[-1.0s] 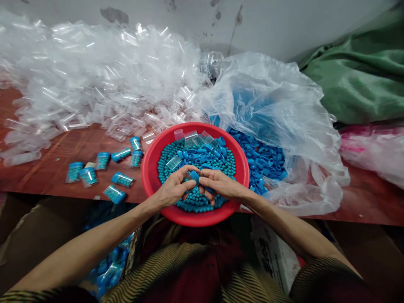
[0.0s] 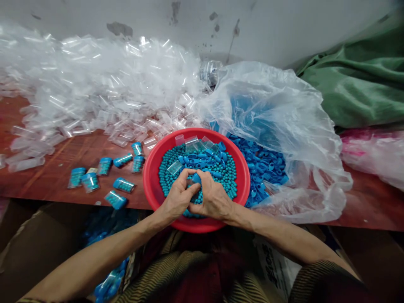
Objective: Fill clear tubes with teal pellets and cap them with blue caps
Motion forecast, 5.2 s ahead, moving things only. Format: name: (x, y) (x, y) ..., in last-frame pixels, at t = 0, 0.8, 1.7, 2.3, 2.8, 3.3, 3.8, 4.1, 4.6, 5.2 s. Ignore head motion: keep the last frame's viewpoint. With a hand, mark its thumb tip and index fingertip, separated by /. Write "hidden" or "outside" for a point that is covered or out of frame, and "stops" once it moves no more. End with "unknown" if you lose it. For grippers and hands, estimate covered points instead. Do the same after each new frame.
clear plastic tube: (194, 186) (122, 165) stops
blue cap: (196, 178) (129, 162) stops
clear plastic tube: (175, 167) (175, 167) (176, 173) (188, 173) (192, 172) (181, 176) (182, 178) stops
left hand: (202, 184)/(199, 176) (131, 166)/(129, 158) (174, 175)/(178, 173) (188, 178)/(187, 175) (198, 174)/(195, 171) (189, 180)/(187, 173) (191, 179)/(189, 172) (193, 179)/(192, 167) (193, 177)/(190, 171) (192, 178)/(191, 164)
right hand: (188, 200)/(192, 170) (195, 184)/(193, 184) (204, 194)/(201, 193) (180, 182)/(185, 170) (196, 174)/(197, 173) (203, 177)/(203, 180) (193, 179)/(186, 177) (194, 173)/(193, 177) (194, 184)/(188, 180) (180, 202)/(183, 166)

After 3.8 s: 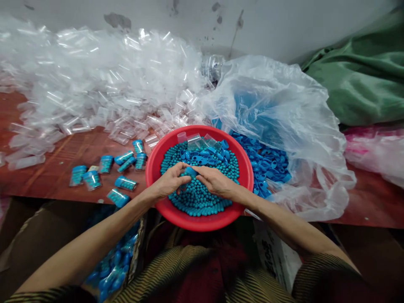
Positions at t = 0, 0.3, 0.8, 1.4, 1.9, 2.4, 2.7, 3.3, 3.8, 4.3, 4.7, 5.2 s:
clear plastic tube: (186, 177) (187, 178) (187, 180) (188, 177) (187, 175) (120, 162) (123, 162) (128, 163) stops
blue cap: (190, 172) (191, 172) (190, 173) (190, 170) (187, 168) (128, 157) (129, 156) stops
clear plastic tube: (194, 141) (194, 141) (194, 141) (194, 141) (194, 141) (194, 141) (194, 141) (190, 147) (186, 152) (197, 166) (189, 182) (211, 174)
blue cap: hidden hidden hidden hidden hidden hidden hidden hidden hidden (206, 167) (213, 169) (220, 163)
left hand: (195, 178)/(192, 170) (197, 178)/(195, 165) (196, 176)/(193, 170) (195, 177)/(194, 163) (195, 171)/(192, 169) (127, 158)/(122, 146) (146, 154)/(147, 147) (180, 141)/(182, 135) (187, 152)/(188, 146) (197, 164)/(194, 158) (191, 187)/(191, 186) (215, 179)/(211, 175)
right hand: (196, 177)/(189, 175) (197, 171)/(196, 175) (198, 182)/(191, 178) (183, 201)/(186, 164) (179, 191)/(183, 161) (192, 174)/(188, 175) (175, 180)/(174, 184) (204, 180)/(201, 181) (205, 181)/(204, 176) (206, 174)/(208, 175) (213, 175)/(213, 175) (220, 169)/(215, 165)

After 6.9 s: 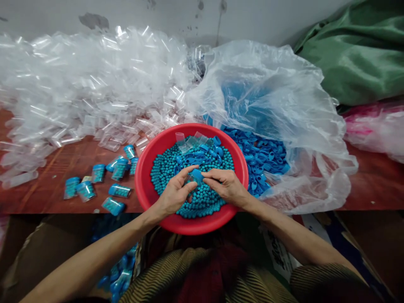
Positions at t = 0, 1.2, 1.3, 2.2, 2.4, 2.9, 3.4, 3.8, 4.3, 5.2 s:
clear plastic tube: (192, 181) (191, 184) (190, 183) (189, 182) (170, 173) (136, 180) (100, 188) stops
blue cap: (196, 175) (194, 177) (193, 176) (189, 176) (176, 170) (143, 176) (109, 182) stops
clear plastic tube: (180, 138) (180, 138) (180, 138) (180, 138) (180, 138) (180, 138) (180, 138) (180, 145) (181, 169) (195, 181)
left hand: (198, 183)/(199, 167) (199, 184)/(196, 174) (199, 183)/(196, 172) (199, 179)/(196, 178) (176, 176)/(176, 167) (130, 162)/(128, 151) (172, 141)/(172, 131) (174, 150)/(177, 151) (182, 177)/(181, 173) (200, 177)/(197, 175)
right hand: (204, 181)/(198, 180) (205, 176)/(198, 161) (203, 173)/(199, 156) (182, 202)/(185, 167) (187, 197)/(186, 162) (173, 183)/(171, 182) (205, 167)/(205, 170) (204, 163)/(202, 164) (206, 164)/(203, 165) (199, 185)/(198, 178)

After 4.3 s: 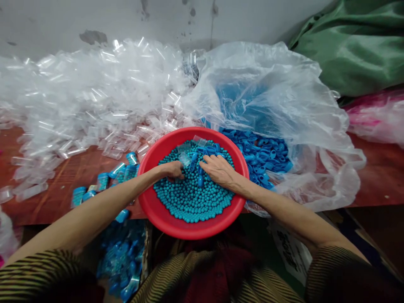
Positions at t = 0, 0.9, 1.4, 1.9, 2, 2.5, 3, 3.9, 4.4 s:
clear plastic tube: (182, 173) (196, 185) (179, 178) (175, 185) (176, 184) (177, 185) (178, 185) (180, 186) (182, 188)
blue cap: hidden hidden hidden hidden hidden (201, 157) (185, 174) (185, 178) (187, 180)
left hand: (184, 180)/(182, 177) (200, 181)/(197, 179) (181, 176)/(182, 173) (181, 177)/(179, 177) (181, 176)/(180, 176) (183, 179)/(183, 175) (186, 181)/(184, 177) (187, 184)/(186, 174) (189, 185)/(188, 175)
right hand: (206, 166)/(204, 168) (199, 188)/(198, 182) (217, 186)/(216, 184) (201, 165)/(202, 165) (200, 164)/(207, 162) (203, 162)/(202, 163) (189, 176)/(182, 171) (190, 186)/(181, 184) (194, 176)/(190, 164)

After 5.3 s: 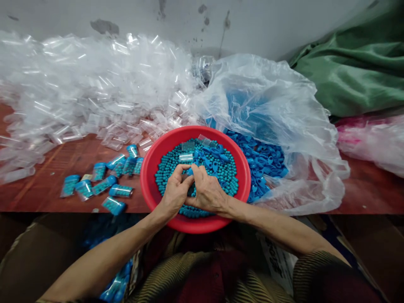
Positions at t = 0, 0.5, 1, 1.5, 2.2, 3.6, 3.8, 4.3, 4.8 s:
clear plastic tube: (189, 180) (186, 181) (124, 165) (126, 170) (128, 177) stops
blue cap: (189, 172) (185, 173) (132, 161) (133, 165) (134, 169) stops
clear plastic tube: (186, 157) (186, 157) (186, 157) (186, 157) (186, 176) (192, 184) (192, 183) stops
blue cap: hidden hidden hidden hidden hidden hidden (204, 162) (204, 165) (195, 172)
left hand: (198, 174)/(194, 169) (194, 177)/(192, 173) (134, 165)/(131, 157) (166, 155)/(167, 149) (186, 186)/(185, 183) (199, 179)/(196, 179) (199, 179)/(196, 179) (199, 178)/(196, 175) (200, 179)/(197, 172)
right hand: (181, 195)/(188, 167) (182, 197)/(181, 168) (207, 185)/(207, 181) (202, 171)/(199, 173) (209, 186)/(209, 187) (215, 177)/(215, 175) (208, 167)/(206, 169) (204, 172)/(198, 166) (203, 174)/(195, 170)

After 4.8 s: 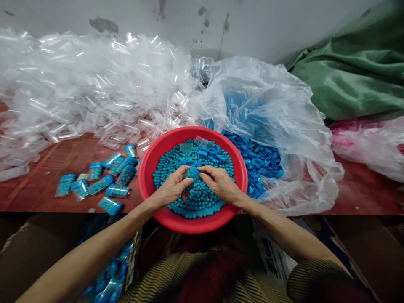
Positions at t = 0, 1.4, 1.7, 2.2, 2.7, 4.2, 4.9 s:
clear plastic tube: (189, 180) (187, 179) (190, 180) (191, 178) (192, 183) (104, 170) (104, 170)
blue cap: (193, 173) (190, 173) (194, 173) (194, 172) (194, 175) (111, 165) (111, 165)
left hand: (198, 180)/(195, 172) (193, 176)/(192, 170) (196, 177)/(194, 172) (197, 179)/(196, 165) (199, 178)/(197, 171) (172, 152)/(175, 148) (188, 158)/(188, 152)
right hand: (201, 175)/(194, 170) (197, 181)/(193, 182) (202, 176)/(196, 164) (187, 202)/(191, 164) (183, 200)/(189, 168) (205, 168)/(204, 171) (199, 164)/(197, 167)

